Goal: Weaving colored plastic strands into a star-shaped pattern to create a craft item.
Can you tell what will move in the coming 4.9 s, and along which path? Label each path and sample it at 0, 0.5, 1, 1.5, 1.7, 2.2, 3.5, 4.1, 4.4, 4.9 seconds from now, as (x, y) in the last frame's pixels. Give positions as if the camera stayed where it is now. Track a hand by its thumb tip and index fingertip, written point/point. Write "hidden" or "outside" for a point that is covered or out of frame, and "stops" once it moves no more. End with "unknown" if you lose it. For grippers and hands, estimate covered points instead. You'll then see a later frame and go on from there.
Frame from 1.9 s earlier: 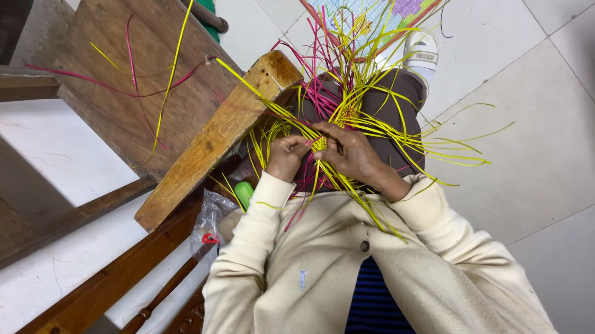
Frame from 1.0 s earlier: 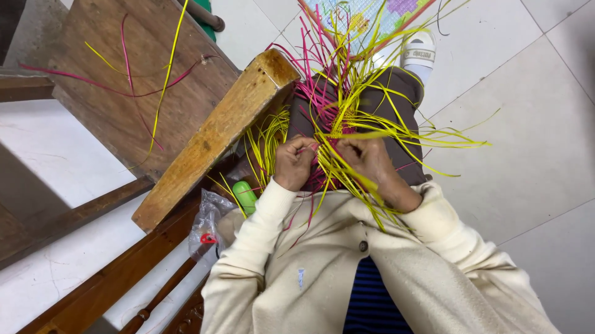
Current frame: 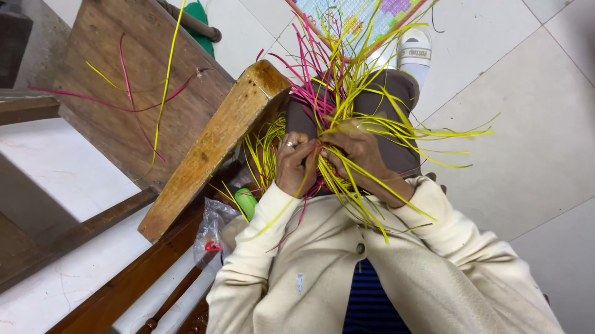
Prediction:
left hand: (316, 147)/(320, 145) (321, 148)/(321, 153) (319, 143)/(322, 149) (320, 145)/(325, 143) (320, 151)/(329, 148) (324, 143)/(330, 145) (327, 143)/(328, 140) (330, 147)/(330, 143) (328, 146)/(331, 140) (337, 139)/(335, 141)
right hand: (323, 148)/(323, 140) (327, 143)/(321, 140) (328, 152)/(322, 152) (328, 144)/(320, 145) (330, 143)/(325, 146) (334, 150)/(329, 148) (330, 157)/(332, 167) (341, 141)/(334, 151) (336, 143)/(338, 136) (337, 173)/(329, 174)

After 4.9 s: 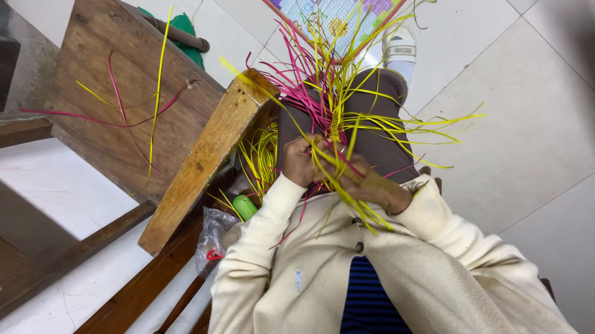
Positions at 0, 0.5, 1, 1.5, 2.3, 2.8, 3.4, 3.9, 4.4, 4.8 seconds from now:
yellow and pink woven plastic strand piece: (328, 148) (325, 151) (324, 152) (322, 151) (321, 150) (325, 146) (326, 145) (318, 140) (320, 149) (310, 156)
left hand: (329, 141)/(327, 143) (307, 150)/(304, 144) (306, 155)/(307, 152) (306, 154)/(311, 153) (304, 149)/(312, 155) (316, 141)/(312, 134) (310, 144)/(309, 139) (299, 151)/(300, 153) (305, 152)/(310, 152) (288, 164)/(293, 168)
right hand: (331, 174)/(323, 176) (323, 202)/(317, 203) (322, 204)/(318, 201) (308, 159)/(301, 150) (320, 173)/(321, 178) (325, 168)/(322, 168) (275, 188)/(269, 187) (320, 179)/(313, 164) (335, 176)/(319, 170) (317, 190)/(314, 185)

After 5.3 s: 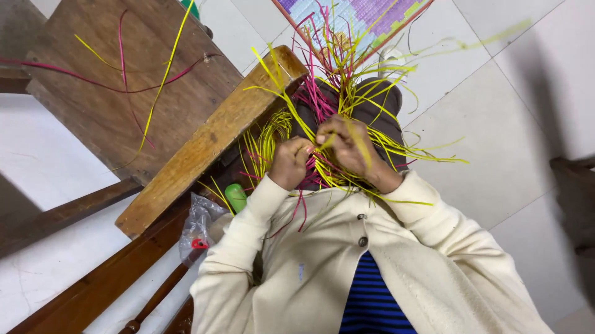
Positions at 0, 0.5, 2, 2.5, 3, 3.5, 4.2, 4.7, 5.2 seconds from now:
yellow and pink woven plastic strand piece: (326, 145) (329, 146) (334, 146) (340, 143) (338, 142) (342, 141) (345, 140) (344, 143) (342, 147)
left hand: (309, 146)/(314, 152) (314, 150)/(320, 148) (324, 146)/(324, 149) (321, 146)/(327, 146) (327, 142)/(332, 144) (330, 141)/(331, 149) (340, 139)/(338, 144) (335, 139)/(334, 142) (331, 143)/(335, 139)
right hand: (318, 140)/(316, 141) (328, 152)/(336, 159) (334, 155)/(339, 153) (348, 119)/(340, 124) (335, 139)/(330, 136) (335, 131)/(335, 128) (347, 124)/(342, 127) (338, 142)/(340, 139) (343, 126)/(347, 125)

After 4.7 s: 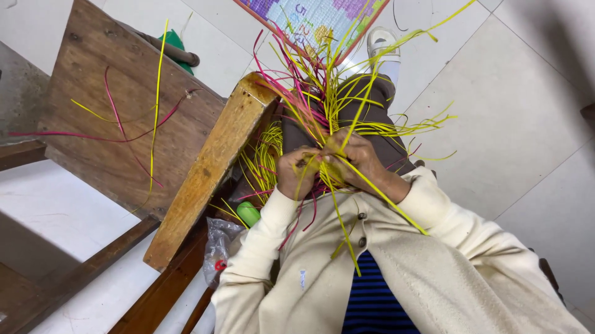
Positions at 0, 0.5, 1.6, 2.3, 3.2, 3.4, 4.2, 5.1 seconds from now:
left hand: (321, 153)/(321, 156) (322, 153)/(325, 148) (321, 153)/(315, 148) (324, 152)/(329, 152) (320, 147)/(322, 149) (327, 147)/(327, 146) (330, 146)/(332, 149) (307, 157)/(310, 163)
right hand: (321, 159)/(323, 155) (322, 143)/(325, 142) (330, 163)/(330, 145) (329, 151)/(329, 151) (330, 171)/(334, 174) (337, 181)/(336, 184) (313, 178)/(322, 170) (312, 155)/(310, 154)

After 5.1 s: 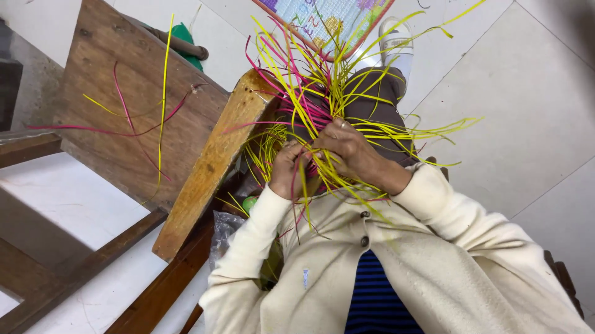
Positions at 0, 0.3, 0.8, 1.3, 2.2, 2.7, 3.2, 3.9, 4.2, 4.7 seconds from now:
yellow and pink woven plastic strand piece: (325, 151) (325, 152) (330, 152) (326, 152) (335, 154) (336, 151) (334, 148) (334, 149) (339, 151) (335, 147)
left hand: (311, 153)/(314, 159) (309, 152)/(314, 158) (317, 152)/(319, 155) (317, 151)/(318, 155) (324, 155)/(329, 159) (326, 145)/(329, 146) (328, 147)/(331, 149) (326, 146)/(330, 144) (321, 150)/(326, 144) (319, 142)/(324, 138)
right hand: (315, 152)/(313, 150) (313, 146)/(313, 152) (312, 140)/(311, 142) (323, 158)/(324, 156) (331, 144)/(327, 143) (319, 133)/(331, 130) (331, 152)/(333, 151) (332, 151)/(334, 155) (331, 119)/(334, 118) (340, 152)/(332, 127)

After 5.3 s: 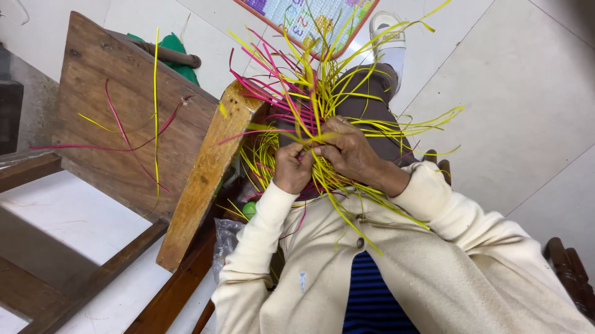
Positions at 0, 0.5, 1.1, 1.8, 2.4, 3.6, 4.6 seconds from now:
left hand: (315, 150)/(319, 145) (322, 149)/(325, 146) (321, 147)/(319, 142) (316, 150)/(321, 150) (313, 150)/(321, 147) (306, 153)/(305, 152) (302, 160)/(306, 161)
right hand: (313, 148)/(320, 147) (319, 138)/(326, 143) (323, 158)/(333, 144) (312, 113)/(314, 114) (332, 145)/(324, 147) (316, 195)/(312, 188) (295, 158)/(295, 154)

